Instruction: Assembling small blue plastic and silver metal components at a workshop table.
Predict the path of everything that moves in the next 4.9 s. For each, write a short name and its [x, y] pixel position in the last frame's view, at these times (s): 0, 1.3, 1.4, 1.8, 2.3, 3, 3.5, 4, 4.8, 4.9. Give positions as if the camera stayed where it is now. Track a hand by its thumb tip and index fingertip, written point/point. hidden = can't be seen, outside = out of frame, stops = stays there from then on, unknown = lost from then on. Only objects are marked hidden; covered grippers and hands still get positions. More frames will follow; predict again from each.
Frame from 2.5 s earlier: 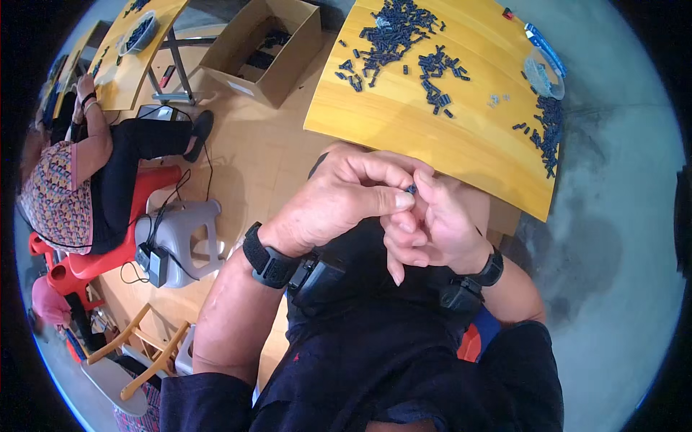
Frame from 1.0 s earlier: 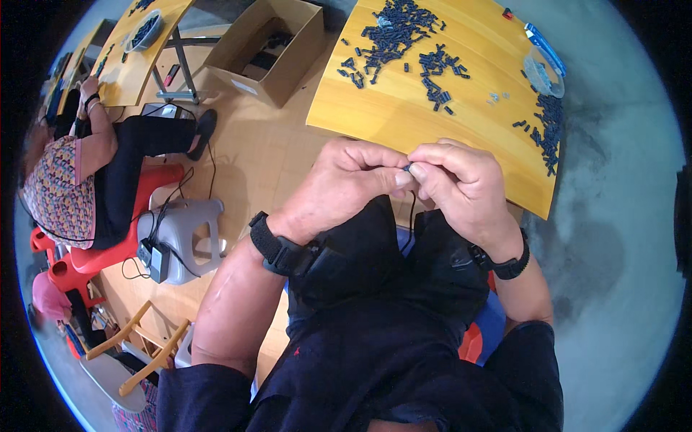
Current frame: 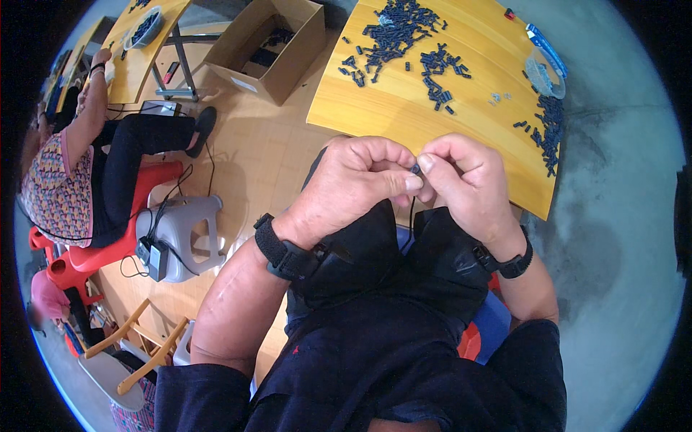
small blue plastic connector assembly: [415, 168] [418, 153] [418, 152] [418, 161] [409, 164] [416, 158] [414, 158] [404, 163] [432, 155] [448, 150]
left hand: [415, 177]/[418, 171] [407, 157]/[422, 162] [409, 162]/[423, 164] [414, 173]/[424, 170] [410, 178]/[418, 174] [412, 173]/[421, 165] [413, 177]/[426, 171] [408, 176]/[423, 170] [386, 171]/[391, 151] [383, 170]/[385, 152]
right hand: [423, 161]/[420, 167] [425, 157]/[415, 147] [426, 158]/[416, 149] [431, 162]/[420, 159] [421, 164]/[418, 165] [441, 129]/[412, 189] [432, 135]/[409, 190] [411, 150]/[409, 194] [430, 153]/[426, 162] [443, 150]/[441, 154]

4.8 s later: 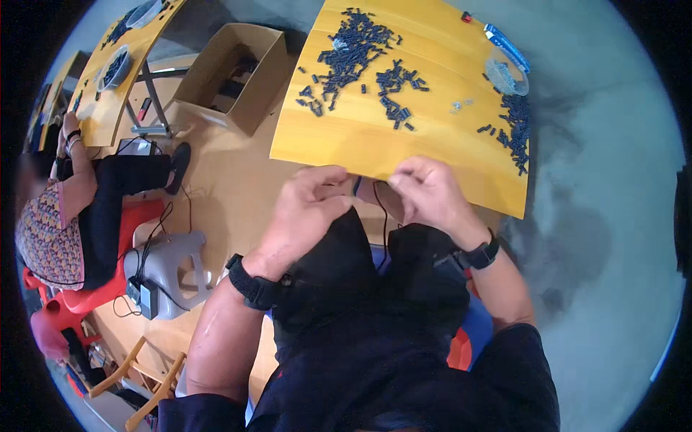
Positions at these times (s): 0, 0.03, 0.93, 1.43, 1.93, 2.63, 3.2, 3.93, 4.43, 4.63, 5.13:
small blue plastic connector assembly: [391, 179] [408, 171] [462, 130] [488, 129] stops
small blue plastic housing: [363, 89] [363, 89] [363, 89] [363, 89] [363, 89] [363, 89] [369, 88] [371, 96] [376, 114] [371, 125] [352, 195]
left hand: [351, 198]/[355, 177] [349, 197]/[350, 179] [345, 205]/[343, 188] [323, 174]/[325, 167] [334, 181]/[334, 175] [327, 174]/[325, 168] [324, 172]/[320, 160] [327, 175]/[324, 165] [329, 175]/[326, 168] [334, 172]/[331, 164] [352, 206]/[359, 193]
right hand: [394, 175]/[392, 183] [408, 169]/[407, 172] [461, 133]/[463, 133] [333, 215]/[337, 181] [319, 228]/[324, 182] [304, 228]/[294, 199] [377, 88]/[381, 91] [373, 95]/[373, 98] [392, 108]/[382, 106] [386, 118]/[381, 119] [359, 188]/[357, 188]

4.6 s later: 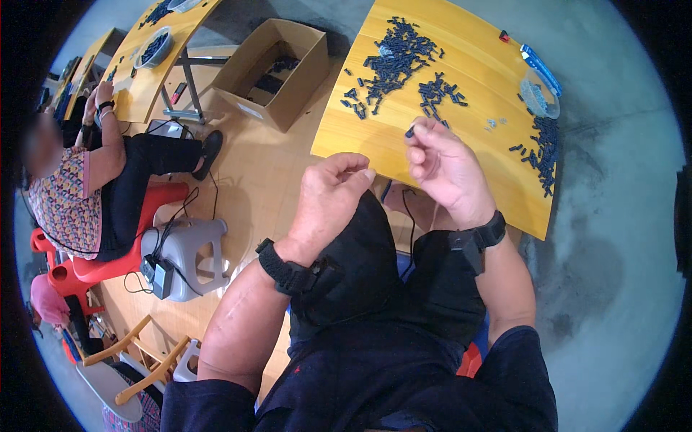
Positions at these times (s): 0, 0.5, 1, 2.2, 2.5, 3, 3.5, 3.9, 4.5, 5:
small blue plastic housing: [410, 133] [387, 198] [383, 201] [371, 194] [369, 191] [370, 195] [372, 193] [395, 179] [402, 191] [404, 191]
tiny silver metal insert: hidden hidden hidden hidden hidden hidden hidden [516, 137] [416, 186] [409, 189]
left hand: [369, 175]/[366, 167] [385, 209]/[392, 197] [382, 208]/[383, 205] [367, 201]/[369, 199] [368, 200]/[368, 197] [365, 200]/[368, 197] [368, 200]/[371, 194] [388, 186]/[393, 180] [399, 194]/[408, 188] [401, 196]/[408, 193]
right hand: [424, 127]/[419, 128] [394, 192]/[391, 192] [454, 146]/[449, 146] [509, 125]/[509, 126] [513, 133]/[513, 130] [522, 134]/[521, 134] [518, 133]/[518, 135] [516, 134]/[514, 132] [430, 186]/[424, 187] [421, 191]/[416, 187]

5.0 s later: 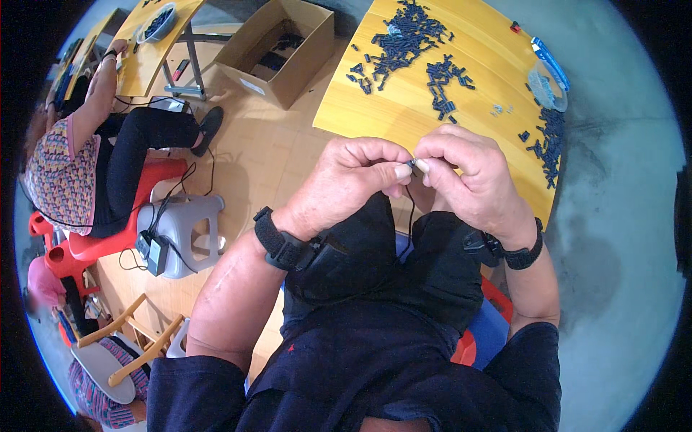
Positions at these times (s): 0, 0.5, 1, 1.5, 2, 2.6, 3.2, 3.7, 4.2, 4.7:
small blue plastic housing: [410, 164] [408, 165] [407, 167] [408, 165] [406, 166] [407, 172] [407, 167] [408, 182] [408, 175] [408, 160]
tiny silver metal insert: [415, 162] [413, 162] [411, 165] [413, 164] [410, 164] [410, 172] [408, 166] [410, 181] [411, 174] [411, 159]
small blue plastic plug: hidden hidden hidden hidden hidden hidden hidden hidden [391, 78] [426, 130]
right hand: [428, 165]/[423, 161] [425, 164]/[422, 162] [422, 164]/[420, 166] [422, 169]/[418, 164] [419, 168]/[420, 163] [418, 175]/[415, 166] [423, 135]/[414, 138] [400, 79]/[392, 74] [398, 81]/[397, 78] [435, 127]/[424, 125]

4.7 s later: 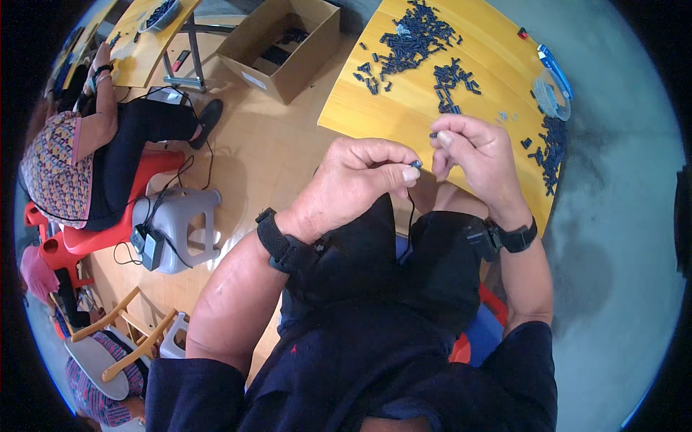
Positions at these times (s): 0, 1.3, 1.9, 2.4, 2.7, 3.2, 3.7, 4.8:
small blue plastic housing: [416, 165] [418, 176] [417, 175] [414, 173] [412, 171] [418, 172] [433, 190] [456, 226]
small blue plastic plug: [434, 135] [428, 171] [423, 172] [415, 172] [417, 172] [420, 171] [431, 184] [449, 206]
left hand: [414, 173]/[418, 167] [415, 182]/[422, 174] [413, 181]/[419, 174] [412, 179]/[416, 179] [416, 178]/[419, 178] [417, 179]/[420, 178] [426, 190]/[430, 191] [446, 213]/[449, 215]
right hand: [443, 133]/[432, 130] [443, 167]/[431, 167] [435, 167]/[429, 170] [425, 170]/[419, 176] [424, 168]/[416, 178] [428, 159]/[421, 167] [442, 174]/[437, 177] [458, 183]/[447, 237]

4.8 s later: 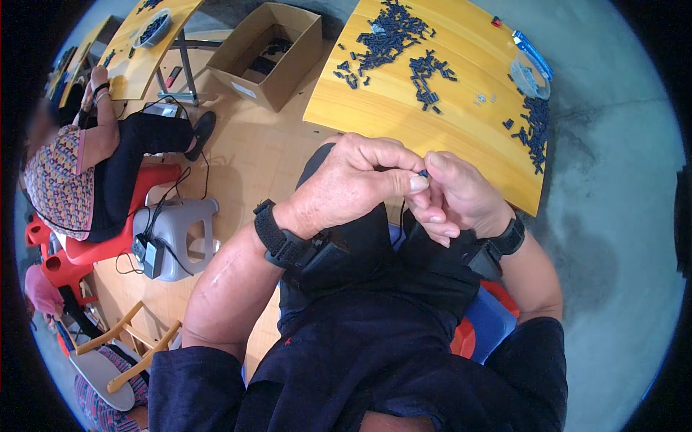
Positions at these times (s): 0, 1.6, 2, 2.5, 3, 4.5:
small blue plastic housing: [423, 174] [427, 150] [496, 132] [507, 124] stops
small blue plastic housing: [437, 110] [437, 110] [437, 110] [437, 108] [433, 106] [392, 143]
left hand: [423, 179]/[427, 183] [391, 184]/[403, 158] [370, 165]/[372, 157] [365, 166]/[363, 156] [371, 149]/[371, 145] [383, 157]/[386, 160]
right hand: [430, 149]/[428, 204] [426, 146]/[424, 165] [487, 136]/[497, 136] [443, 117]/[446, 113] [429, 119]/[427, 118] [494, 103]/[494, 101]

